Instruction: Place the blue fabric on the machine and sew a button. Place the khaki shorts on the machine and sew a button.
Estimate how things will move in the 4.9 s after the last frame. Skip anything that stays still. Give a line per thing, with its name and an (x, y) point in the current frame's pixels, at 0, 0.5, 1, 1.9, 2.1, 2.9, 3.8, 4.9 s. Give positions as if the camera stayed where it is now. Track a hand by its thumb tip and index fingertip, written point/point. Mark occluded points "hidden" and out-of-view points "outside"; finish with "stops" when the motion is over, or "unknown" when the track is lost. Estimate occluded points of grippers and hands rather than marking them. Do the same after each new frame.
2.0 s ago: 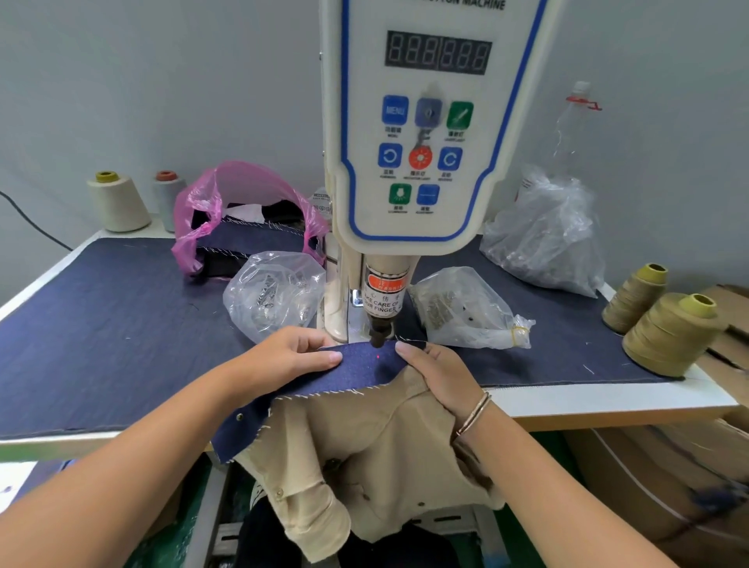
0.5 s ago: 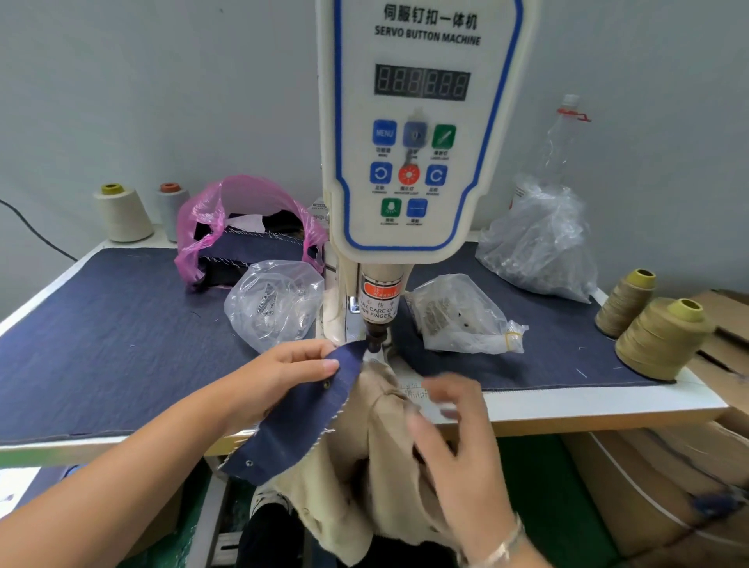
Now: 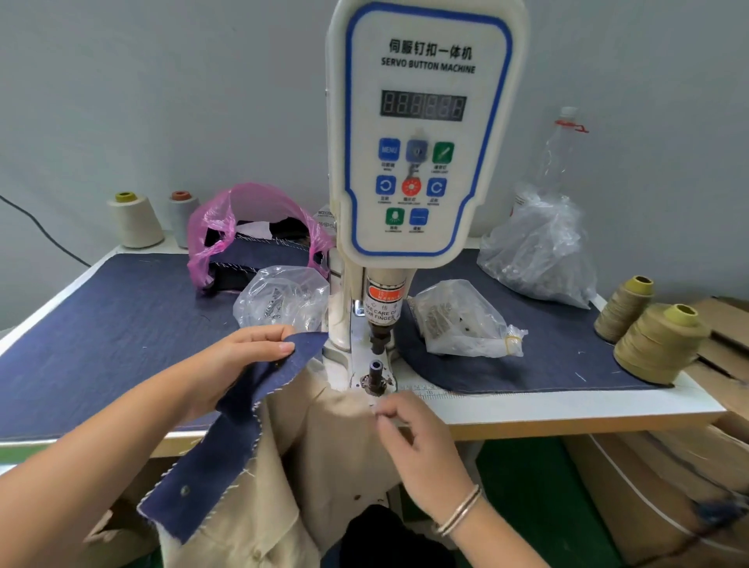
khaki shorts: (298, 480) (382, 479) (347, 440) (331, 445) (332, 449) (324, 454) (325, 452) (301, 463)
blue denim strip: (228, 433) (279, 436) (211, 441) (216, 446) (215, 448) (218, 446) stops
left hand: (295, 355)/(293, 365) (340, 385)/(353, 389) (303, 336)/(291, 353) (312, 360)/(297, 373) (309, 359)/(297, 372) (308, 356)/(298, 370) (308, 357)/(297, 371) (288, 362)/(288, 374)
right hand: (372, 418)/(368, 425) (344, 378)/(334, 385) (425, 382)/(416, 382) (465, 313)/(461, 310) (461, 320)/(462, 318) (380, 349)/(374, 356) (374, 354)/(368, 360) (273, 316)/(264, 312)

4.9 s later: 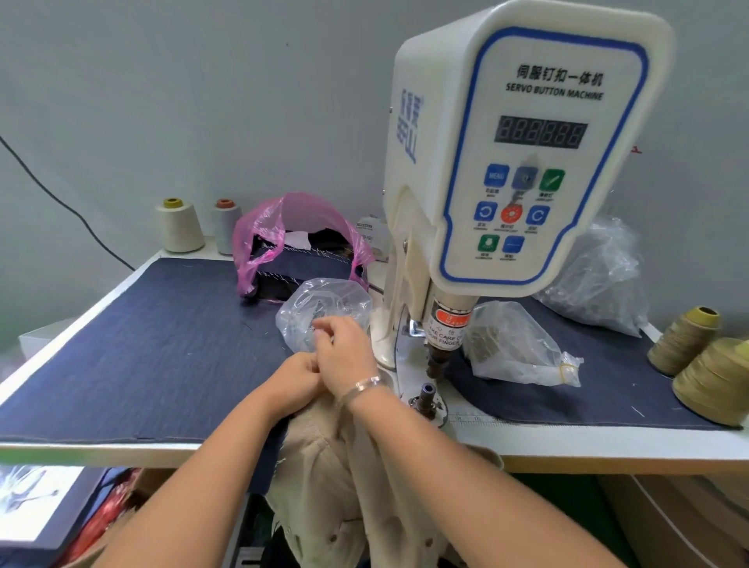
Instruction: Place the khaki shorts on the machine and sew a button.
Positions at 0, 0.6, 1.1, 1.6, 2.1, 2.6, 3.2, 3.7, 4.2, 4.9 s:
khaki shorts: (345, 486) (333, 474) (337, 473) (342, 473) (353, 482) (353, 482) (355, 483) (367, 480) (369, 482) (346, 495)
left hand: (331, 378)/(334, 391) (345, 377)/(344, 387) (344, 377)/(342, 388) (346, 378)/(340, 390) (342, 376)/(342, 382) (341, 373)/(342, 375) (347, 376)/(343, 378) (344, 376)/(339, 380) (345, 376)/(340, 380) (337, 377)/(343, 381)
right hand: (321, 330)/(310, 325) (319, 324)/(313, 313) (312, 325)/(306, 313) (316, 319)/(312, 306) (329, 324)/(328, 320) (328, 348)/(325, 348) (340, 372)/(338, 372) (429, 382)/(430, 384) (427, 379)/(433, 379) (319, 367)/(305, 359)

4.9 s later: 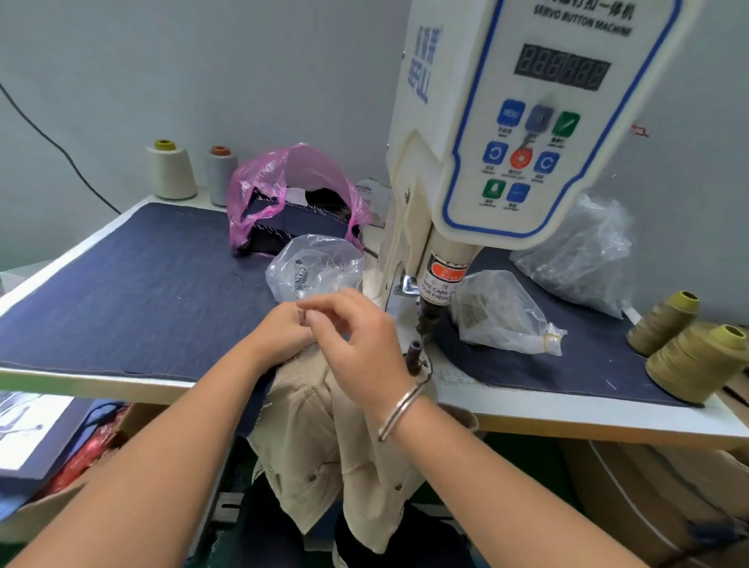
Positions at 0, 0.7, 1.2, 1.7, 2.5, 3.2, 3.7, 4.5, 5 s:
khaki shorts: (328, 439) (313, 405) (314, 411) (320, 452) (373, 480) (374, 459) (327, 445) (388, 446) (407, 446)
blue denim strip: (255, 404) (261, 398) (262, 401) (239, 401) (288, 418) (274, 427) (272, 417) (274, 424) (333, 431)
blue denim strip: (298, 221) (286, 221) (280, 220) (324, 377) (381, 405) (390, 378) (376, 406) (401, 356) (429, 371)
left hand: (327, 331)/(332, 334) (330, 330)/(334, 330) (336, 332)/(332, 332) (305, 332)/(318, 329) (403, 378)/(360, 374) (357, 357)/(348, 346) (359, 363)/(349, 354) (338, 343)/(297, 324) (353, 355)/(335, 357)
right hand: (311, 312)/(297, 304) (305, 228)/(310, 219) (299, 212)/(304, 222) (313, 333)/(305, 342) (366, 350)/(402, 375) (443, 381)/(464, 400) (404, 433)/(420, 452) (481, 362)/(465, 349) (514, 381)/(497, 375)

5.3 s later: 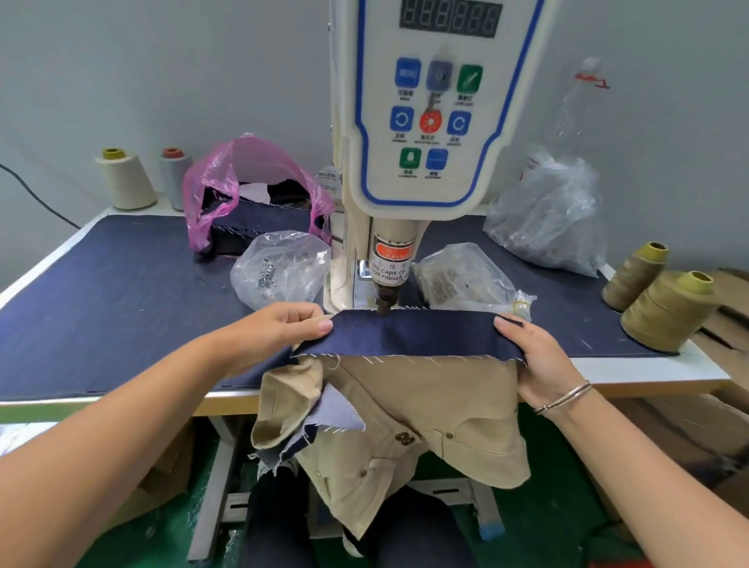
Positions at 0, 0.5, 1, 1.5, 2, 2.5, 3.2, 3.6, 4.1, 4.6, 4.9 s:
khaki shorts: (392, 422) (416, 418) (417, 414) (415, 425) (439, 426) (339, 433) (311, 444) stops
blue denim strip: (324, 416) (358, 413) (363, 407) (358, 418) (350, 462) (269, 478) (242, 475) (246, 463) (246, 471) stops
blue denim strip: (410, 334) (436, 339) (437, 334) (432, 343) (386, 377) (275, 352) (276, 370) (278, 373) stops
left hand: (332, 324)/(314, 339) (357, 327)/(344, 343) (361, 320)/(353, 329) (356, 332)/(343, 339) (386, 371)/(394, 357) (309, 325)/(296, 340) (303, 338)/(294, 346) stops
right hand: (491, 320)/(473, 321) (510, 328)/(500, 326) (507, 326)/(501, 325) (502, 331)/(496, 332) (425, 324)/(423, 323) (480, 266)/(477, 276) (454, 278)/(452, 275) (454, 278)/(456, 278) (413, 302)/(419, 309) (381, 319)/(379, 327) (386, 315)/(377, 323)

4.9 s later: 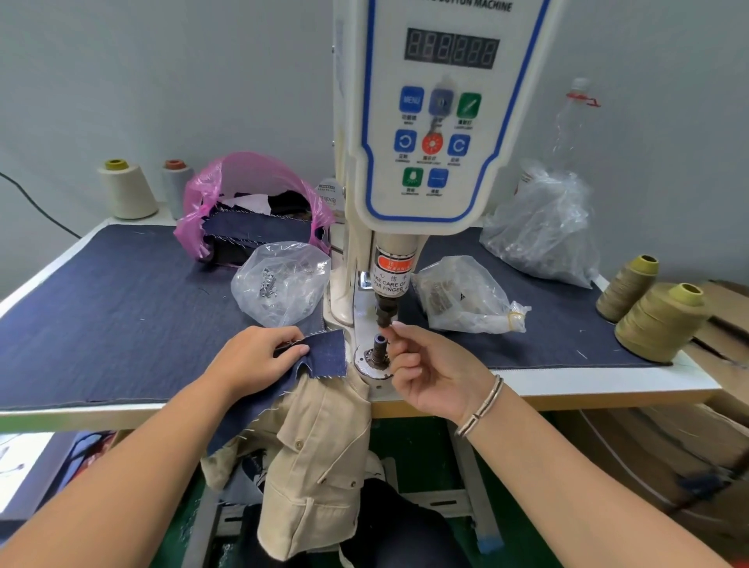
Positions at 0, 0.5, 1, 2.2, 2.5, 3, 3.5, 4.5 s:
left hand: (302, 347)/(299, 354) (303, 347)/(298, 355) (302, 346)/(310, 344) (300, 345)/(303, 349) (301, 345)/(304, 345) (305, 343)/(312, 337) (304, 343)/(310, 339) (301, 344)/(305, 347)
right hand: (386, 325)/(378, 333) (374, 343)/(355, 341) (275, 284)/(275, 288) (270, 289)/(273, 284) (277, 286)/(279, 276) (278, 280)/(279, 278) (280, 291)/(270, 284) (284, 323)/(273, 301)

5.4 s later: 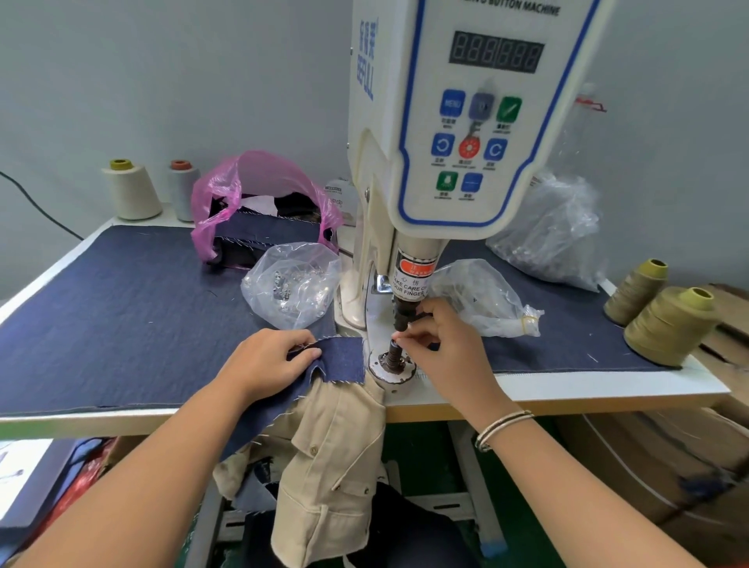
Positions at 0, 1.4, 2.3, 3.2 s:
khaki shorts: (325, 463) (385, 437) (382, 444) (274, 422)
blue denim strip: (255, 492) (319, 486) (317, 488) (182, 468)
blue denim strip: (293, 390) (338, 365) (341, 377) (208, 319)
left hand: (316, 348)/(311, 354) (371, 336)/(356, 355) (382, 351)/(360, 370) (261, 282)/(251, 297)
right hand: (395, 338)/(408, 316) (414, 326)/(399, 341) (413, 335)/(401, 355) (343, 394)/(338, 399)

